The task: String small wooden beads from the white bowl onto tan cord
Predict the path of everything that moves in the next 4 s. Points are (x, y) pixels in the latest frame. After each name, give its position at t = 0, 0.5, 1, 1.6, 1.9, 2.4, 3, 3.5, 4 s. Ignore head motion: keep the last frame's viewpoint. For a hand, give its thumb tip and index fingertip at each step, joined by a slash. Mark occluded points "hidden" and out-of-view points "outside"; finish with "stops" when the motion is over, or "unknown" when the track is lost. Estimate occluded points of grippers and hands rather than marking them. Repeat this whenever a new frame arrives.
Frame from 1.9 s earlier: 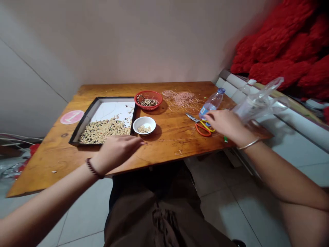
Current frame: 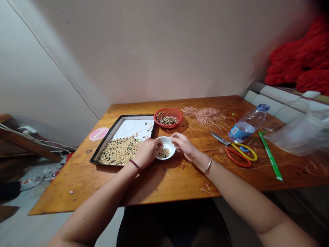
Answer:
left hand: (162, 146)/(160, 148) (166, 144)/(164, 145) (169, 151)/(166, 149) (166, 154)/(164, 152) (166, 153)/(165, 151) (163, 147)/(162, 148) (166, 140)/(165, 139) stops
right hand: (169, 138)/(173, 139) (165, 141)/(167, 140) (171, 135)/(173, 138) (169, 138)/(171, 140) (169, 138)/(170, 141) (164, 147)/(166, 149) (169, 141)/(173, 144) (169, 141)/(173, 145) (170, 135)/(173, 143)

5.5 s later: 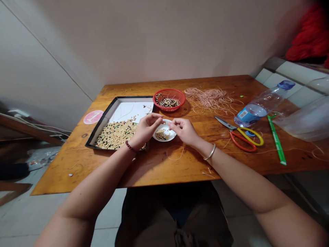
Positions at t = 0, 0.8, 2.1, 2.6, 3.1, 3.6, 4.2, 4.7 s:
left hand: (165, 120)/(163, 119) (166, 122)/(163, 120) (165, 122)/(163, 124) (168, 139)/(166, 129) (166, 137)/(163, 136) (167, 135)/(165, 136) (167, 126)/(165, 125) (164, 123)/(163, 123)

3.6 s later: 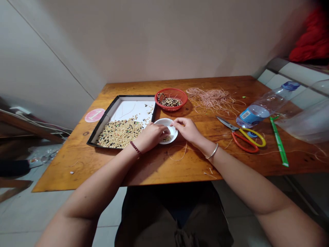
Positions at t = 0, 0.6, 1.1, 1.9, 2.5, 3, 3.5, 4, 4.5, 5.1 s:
left hand: (169, 135)/(167, 135) (169, 125)/(167, 124) (166, 122)/(165, 122) (166, 122)/(164, 122) (167, 124)/(166, 124) (166, 125)/(167, 125) (169, 127)/(169, 126) (172, 131)/(170, 131) (171, 129)/(169, 128) (168, 128)/(169, 122)

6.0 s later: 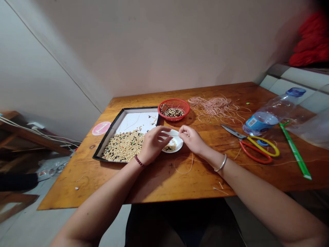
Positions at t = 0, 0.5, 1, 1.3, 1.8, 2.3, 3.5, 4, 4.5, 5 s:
left hand: (172, 138)/(171, 132) (172, 138)/(170, 131) (172, 139)/(172, 132) (171, 137)/(170, 130) (171, 132)/(165, 124) (171, 132)/(166, 125) (173, 134)/(170, 129) (172, 133)/(169, 128) (171, 131)/(165, 128) (171, 130)/(166, 129)

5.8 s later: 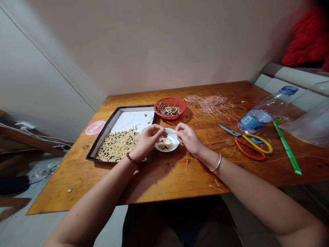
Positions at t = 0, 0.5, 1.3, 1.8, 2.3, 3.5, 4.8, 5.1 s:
tan cord with threaded beads: (187, 156) (187, 157) (188, 161) (191, 162) (193, 161) (192, 163) stops
left hand: (167, 129)/(165, 132) (167, 129)/(165, 132) (167, 131)/(166, 135) (175, 106)/(173, 102) (176, 111)/(171, 109) (166, 96)/(165, 97) (169, 93)/(169, 95) (170, 95)/(168, 99)
right hand: (175, 132)/(178, 132) (175, 132)/(178, 133) (168, 131)/(170, 137) (169, 127)/(171, 134) (171, 124)/(173, 130) (169, 128)/(171, 133) stops

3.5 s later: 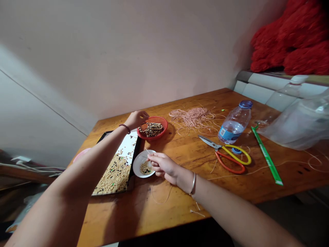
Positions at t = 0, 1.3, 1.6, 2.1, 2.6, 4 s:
black and tan beaded bracelet: hidden (151, 118) (149, 122) (145, 115) (132, 131) (137, 140)
left hand: (148, 119)/(149, 119) (148, 117)/(149, 119) (150, 118)/(150, 122) (139, 106)/(145, 111) (115, 123)/(136, 120) (108, 132)/(139, 132)
right hand: (146, 155)/(149, 160) (148, 156)/(150, 160) (148, 154)/(150, 160) (148, 154)/(150, 159) (148, 155)/(151, 159) (158, 147)/(158, 153)

